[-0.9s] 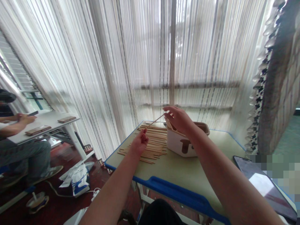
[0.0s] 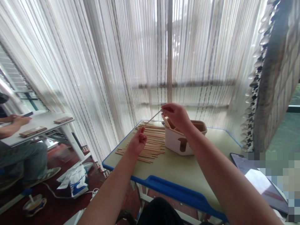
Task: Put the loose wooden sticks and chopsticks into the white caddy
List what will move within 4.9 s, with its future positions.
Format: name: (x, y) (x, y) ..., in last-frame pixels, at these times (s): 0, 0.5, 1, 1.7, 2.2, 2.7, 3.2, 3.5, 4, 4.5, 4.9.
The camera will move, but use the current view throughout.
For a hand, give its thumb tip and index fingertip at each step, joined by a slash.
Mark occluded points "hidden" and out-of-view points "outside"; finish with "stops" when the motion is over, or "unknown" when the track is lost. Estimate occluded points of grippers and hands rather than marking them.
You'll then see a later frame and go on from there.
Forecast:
wooden chopstick: (153, 118) (161, 115) (183, 102) (170, 123) hidden hidden hidden hidden hidden hidden hidden
wooden chopstick: hidden hidden hidden hidden hidden hidden (146, 128) (141, 128) (133, 130) (147, 129) (151, 126)
left hand: (142, 129)/(142, 128) (152, 131)/(152, 132) (152, 135)/(150, 132) (155, 144)/(158, 145) (154, 144)/(156, 144) (154, 142)/(156, 143) (147, 133)/(149, 126) (143, 135)/(141, 126) (135, 131)/(128, 125) (144, 133)/(145, 135) (148, 134)/(148, 138)
right hand: (163, 110)/(162, 108) (173, 102)/(173, 100) (211, 88)/(211, 81) (169, 115)/(166, 114) (173, 113)/(170, 110) (177, 108)/(175, 107) (173, 109)/(171, 108) (172, 109)/(170, 109) (170, 109)/(169, 110) (154, 123)/(150, 117) (157, 119)/(156, 121)

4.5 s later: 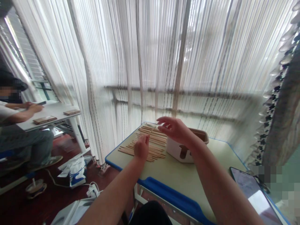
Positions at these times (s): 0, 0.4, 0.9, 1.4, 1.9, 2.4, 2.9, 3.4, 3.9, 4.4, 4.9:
wooden chopstick: (151, 133) (156, 130) (200, 110) (179, 128) hidden hidden hidden hidden hidden hidden hidden
left hand: (148, 136)/(148, 137) (151, 137)/(151, 141) (153, 139)/(154, 136) (153, 141)/(154, 139) (153, 142)/(154, 140) (155, 142)/(155, 142) (157, 149)/(155, 149) (156, 147)/(156, 147) (156, 148)/(157, 148) (156, 148)/(158, 149) (151, 138)/(152, 135)
right hand: (160, 128)/(157, 122) (163, 125)/(161, 127) (227, 97)/(219, 102) (179, 118)/(176, 122) (174, 120)/(170, 117) (199, 119)/(196, 110) (215, 148)/(222, 143) (214, 150)/(220, 146) (210, 149)/(217, 145) stops

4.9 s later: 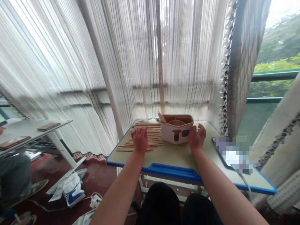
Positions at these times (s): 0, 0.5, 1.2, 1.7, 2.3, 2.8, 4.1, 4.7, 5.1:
wooden chopstick: (141, 130) (144, 119) (150, 115) (154, 114) (179, 98) (169, 115) hidden hidden hidden
wooden chopstick: hidden hidden hidden hidden hidden hidden (146, 128) (144, 124) (145, 116)
left hand: (146, 130)/(147, 127) (144, 130)/(145, 126) (146, 131)/(147, 126) (148, 131)/(149, 126) (150, 133)/(151, 128) (152, 139)/(154, 138) (147, 131)/(148, 128) (135, 127)/(131, 129) (136, 129)/(137, 125)
right hand: (195, 127)/(199, 124) (193, 127)/(196, 123) (156, 102)/(156, 101) (159, 103)/(157, 103) (196, 86)/(192, 83) (168, 107)/(166, 108) (165, 108)/(164, 109) (164, 110)/(163, 111) (160, 108)/(158, 105)

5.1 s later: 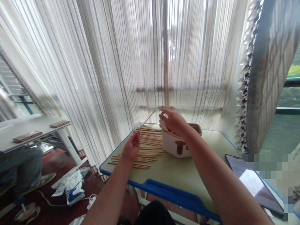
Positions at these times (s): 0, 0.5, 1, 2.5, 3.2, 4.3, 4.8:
wooden chopstick: (146, 121) (162, 107) (176, 114) hidden hidden hidden hidden
wooden chopstick: hidden hidden hidden hidden hidden (141, 132) (142, 126)
left hand: (135, 135)/(136, 132) (148, 139)/(146, 137) (151, 148)/(153, 146) (151, 148)/(152, 149) (151, 148)/(151, 149) (138, 135)/(136, 135) (135, 136)/(133, 133)
right hand: (161, 115)/(159, 111) (183, 98)/(179, 97) (190, 95)/(184, 93) (160, 120)/(158, 118) (161, 120)/(161, 121) (157, 119)/(157, 118) (156, 120)/(155, 118)

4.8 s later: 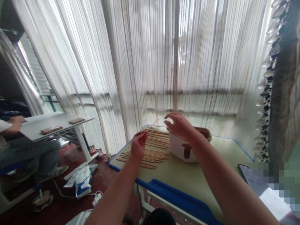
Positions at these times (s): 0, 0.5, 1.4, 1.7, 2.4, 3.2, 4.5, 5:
wooden chopstick: (150, 126) (156, 126) (185, 116) (176, 125) hidden hidden hidden hidden
wooden chopstick: hidden hidden hidden hidden hidden (149, 137) (164, 117) (190, 109)
left hand: (142, 135)/(141, 133) (144, 136)/(145, 132) (158, 151)/(158, 152) (158, 151)/(159, 153) (158, 151)/(158, 152) (153, 140)/(154, 139) (144, 132)/(146, 132) (149, 135)/(147, 132)
right hand: (165, 121)/(164, 119) (165, 121)/(163, 119) (196, 102)/(193, 93) (176, 118)/(171, 115) (178, 123)/(173, 121) (176, 121)/(172, 119) (178, 108)/(176, 107) (217, 97)/(211, 90)

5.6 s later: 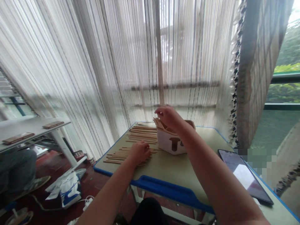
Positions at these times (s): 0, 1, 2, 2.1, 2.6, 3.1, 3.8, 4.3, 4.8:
wooden chopstick: hidden hidden (144, 137) (143, 135) (143, 133) (138, 135) (141, 123) (160, 105) (165, 115)
left hand: (149, 150)/(149, 149) (148, 150)/(148, 149) (147, 139)/(150, 136) (146, 138)/(149, 136) (145, 139)/(149, 132) (138, 137)/(137, 135) (129, 133)/(129, 134) (133, 134)/(135, 137) (145, 146)/(148, 142)
right hand: (158, 113)/(155, 114) (160, 113)/(154, 109) (163, 106)/(157, 101) (164, 105)/(158, 100) (164, 106)/(158, 101) (169, 107)/(165, 104) (150, 117)/(147, 114) (180, 95)/(181, 90) (168, 104)/(165, 101)

